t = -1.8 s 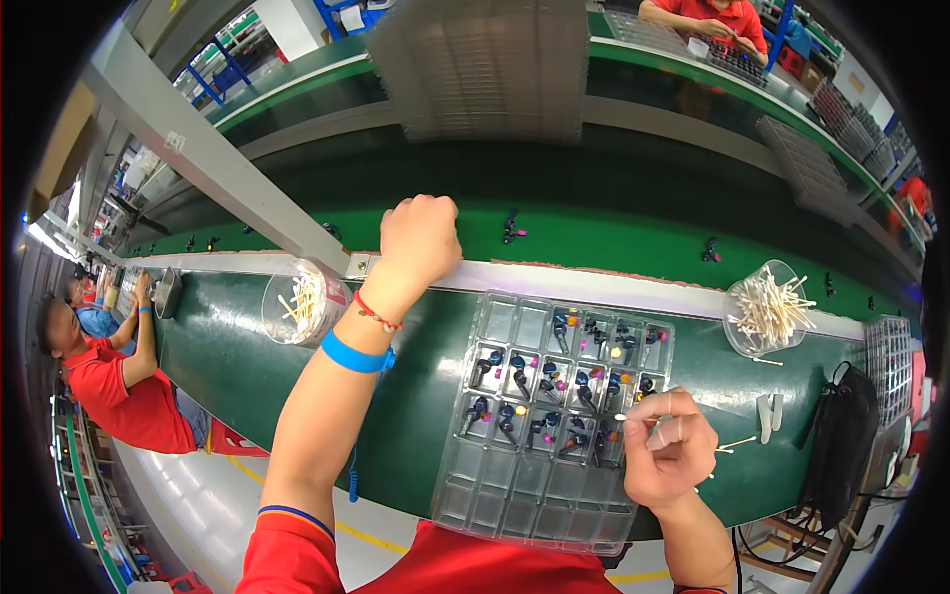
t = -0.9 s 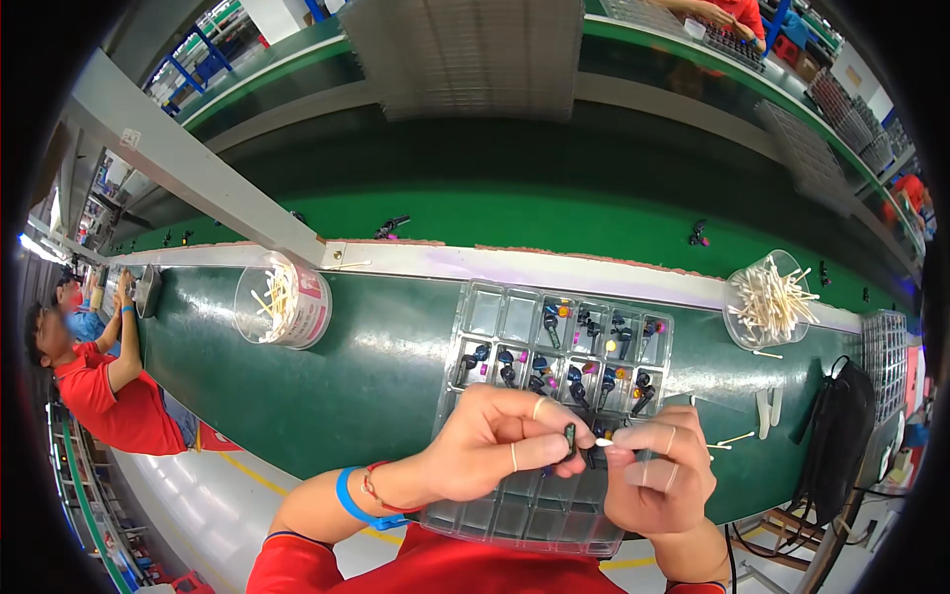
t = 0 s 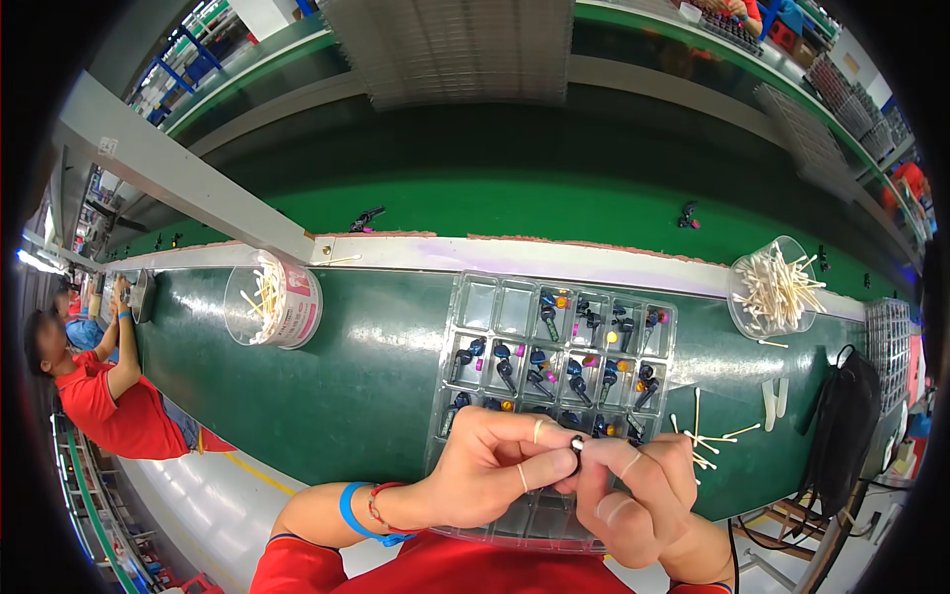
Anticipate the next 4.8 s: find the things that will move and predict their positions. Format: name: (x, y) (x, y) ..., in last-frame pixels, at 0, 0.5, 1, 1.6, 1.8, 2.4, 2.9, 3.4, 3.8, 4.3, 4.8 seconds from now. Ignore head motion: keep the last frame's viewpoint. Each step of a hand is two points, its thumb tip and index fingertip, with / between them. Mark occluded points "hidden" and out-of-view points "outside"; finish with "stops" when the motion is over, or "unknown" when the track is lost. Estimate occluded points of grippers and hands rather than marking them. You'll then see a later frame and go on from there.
dark blue earbud: (574, 454) (575, 447) (572, 449) (539, 411) (473, 361) (323, 235) stops
dark blue earbud: (687, 217) (687, 217) (687, 217) (687, 217) (687, 217) (692, 287) (687, 375) (580, 464) stops
cotton swab: (598, 453) (600, 451) (597, 455) (687, 408) (703, 391) (689, 388) (705, 398) (615, 462) stops
left hand: (560, 460)/(584, 442) (559, 457)/(578, 437) (560, 460)/(580, 441) (527, 401)/(543, 388) (494, 242)/(497, 227) (657, 204)/(639, 180) (645, 358)/(656, 360) (568, 457)/(598, 447) (568, 461)/(601, 449) (571, 459)/(601, 447) (571, 461)/(596, 442)
right hand: (580, 455)/(615, 496) (598, 444)/(616, 489) (592, 448)/(618, 491) (670, 401)/(698, 443) (689, 387)/(715, 423) (682, 385)/(708, 423) (684, 393)/(712, 433) (604, 457)/(645, 494) (607, 466)/(633, 511) (605, 452)/(631, 498) (608, 454)/(631, 498)

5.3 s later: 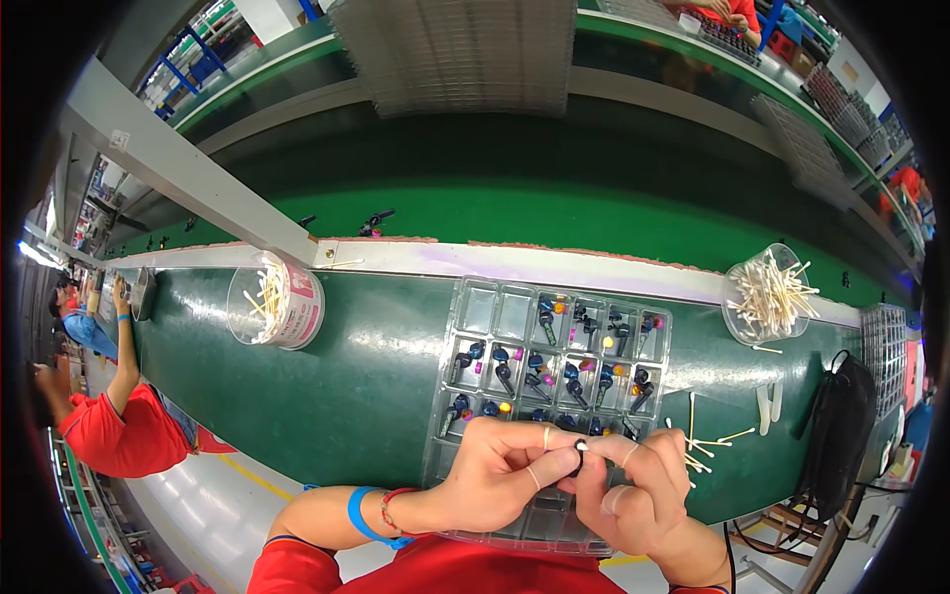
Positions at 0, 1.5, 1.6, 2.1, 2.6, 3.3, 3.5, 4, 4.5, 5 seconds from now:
dark blue earbud: (577, 457) (561, 472) (560, 470) (567, 475) (566, 471) (566, 471) (567, 472) (567, 468) (565, 471) (521, 388)
cotton swab: (603, 453) (737, 407) (726, 404) (715, 385) (702, 365) stops
cotton swab: (692, 419) (692, 419) (692, 419) hidden hidden (592, 468) (592, 469) (593, 463) (590, 469) (662, 452)
left hand: (566, 457)/(592, 440) (550, 458)/(572, 457) (550, 459)/(571, 455) (555, 466)/(580, 457) (554, 466)/(582, 457) (555, 468)/(583, 458) (555, 469)/(580, 459) (554, 465)/(578, 449) (555, 466)/(578, 453) (514, 390)/(529, 386)
right hand: (598, 450)/(623, 496) (730, 409)/(743, 398) (713, 426)/(725, 416) (697, 395)/(706, 388) (676, 420)/(694, 433) (601, 472)/(620, 520) (595, 469)/(616, 518) (589, 457)/(618, 508) (583, 464)/(615, 511) (644, 440)/(681, 481)

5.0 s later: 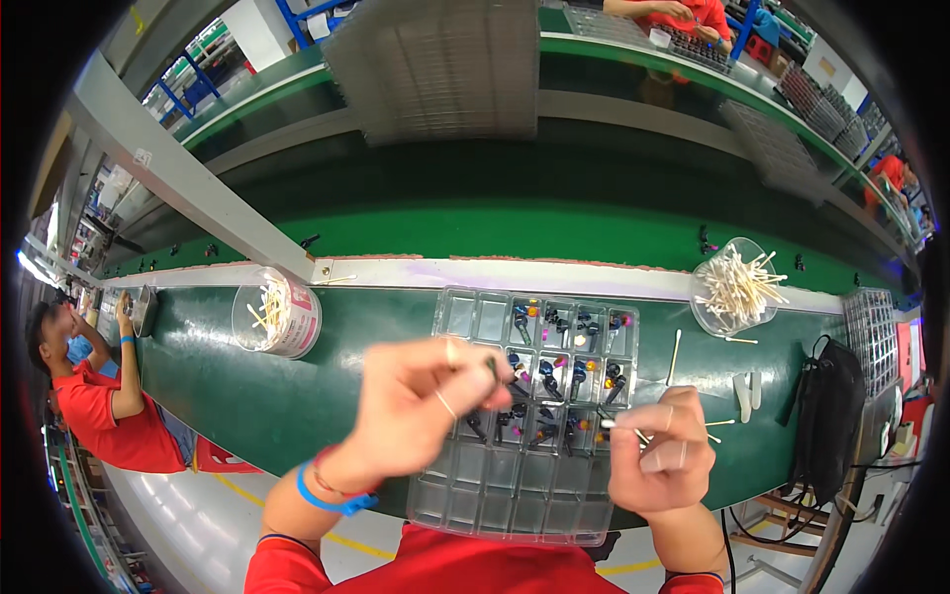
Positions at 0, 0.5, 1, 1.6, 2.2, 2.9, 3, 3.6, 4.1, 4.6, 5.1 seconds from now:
dark blue earbud: (491, 371) (422, 289) (383, 240) stops
dark blue earbud: (705, 239) (705, 239) (664, 281) (582, 354) (553, 435) stops
cotton swab: (626, 426) (651, 434) (661, 402) (659, 391) (577, 434) (577, 438) stops
left hand: (487, 375)/(501, 373) (448, 238)/(440, 225) (701, 241)/(685, 219) (572, 367)/(584, 353) (540, 443)/(566, 420) (541, 452)/(567, 432) (541, 452)/(568, 432) (539, 445)/(558, 429) stops
right hand: (613, 420)/(650, 455) (632, 429)/(679, 457) (642, 400)/(682, 423) (640, 389)/(674, 411) (573, 437)/(597, 461) (577, 440)/(602, 480) (579, 442)/(601, 479) (560, 438)/(587, 469) (572, 429)/(590, 464) (573, 431)/(592, 470) (568, 433)/(592, 472)

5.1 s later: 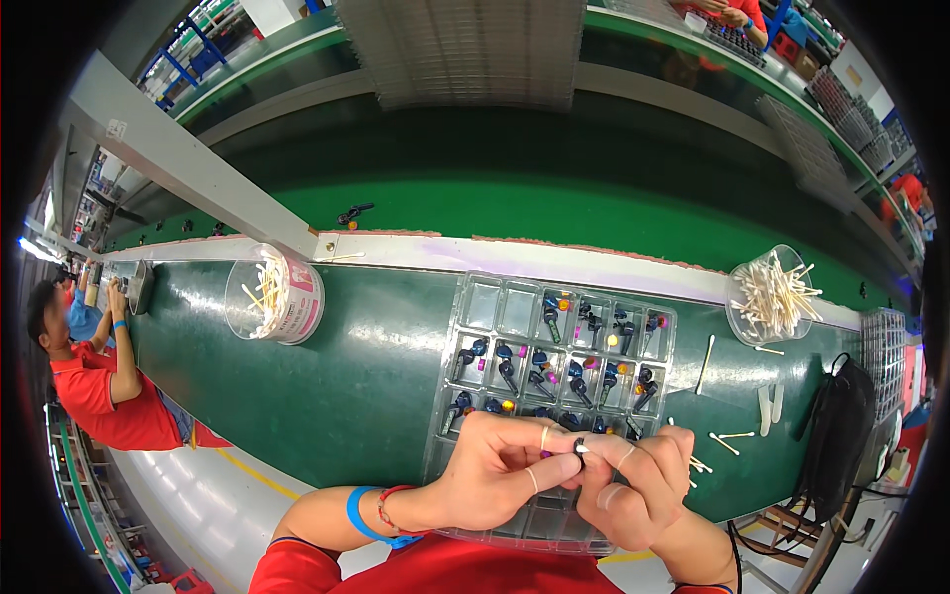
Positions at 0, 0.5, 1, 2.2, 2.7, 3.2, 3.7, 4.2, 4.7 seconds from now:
dark blue earbud: (579, 451) (573, 457) (577, 460) (578, 452) (577, 449) (540, 397) (572, 443) (485, 270) (440, 202)
cotton swab: (601, 454) (726, 407) (637, 453) (611, 452) (611, 451) (678, 380) (624, 419) hidden hidden
left hand: (564, 463)/(586, 445) (556, 463)/(583, 444) (563, 465)/(591, 447) (560, 464)/(587, 446) (561, 461)/(581, 443) (530, 397)/(551, 379) (561, 444)/(582, 430) (496, 279)/(507, 260) (532, 300)/(546, 283)
right hand: (598, 446)/(620, 490) (710, 401)/(749, 403) (617, 455)/(661, 444) (579, 459)/(601, 448) (596, 452)/(595, 449) (671, 383)/(673, 380) (613, 425)/(606, 421) (807, 333)/(802, 319) (806, 303)/(809, 291)

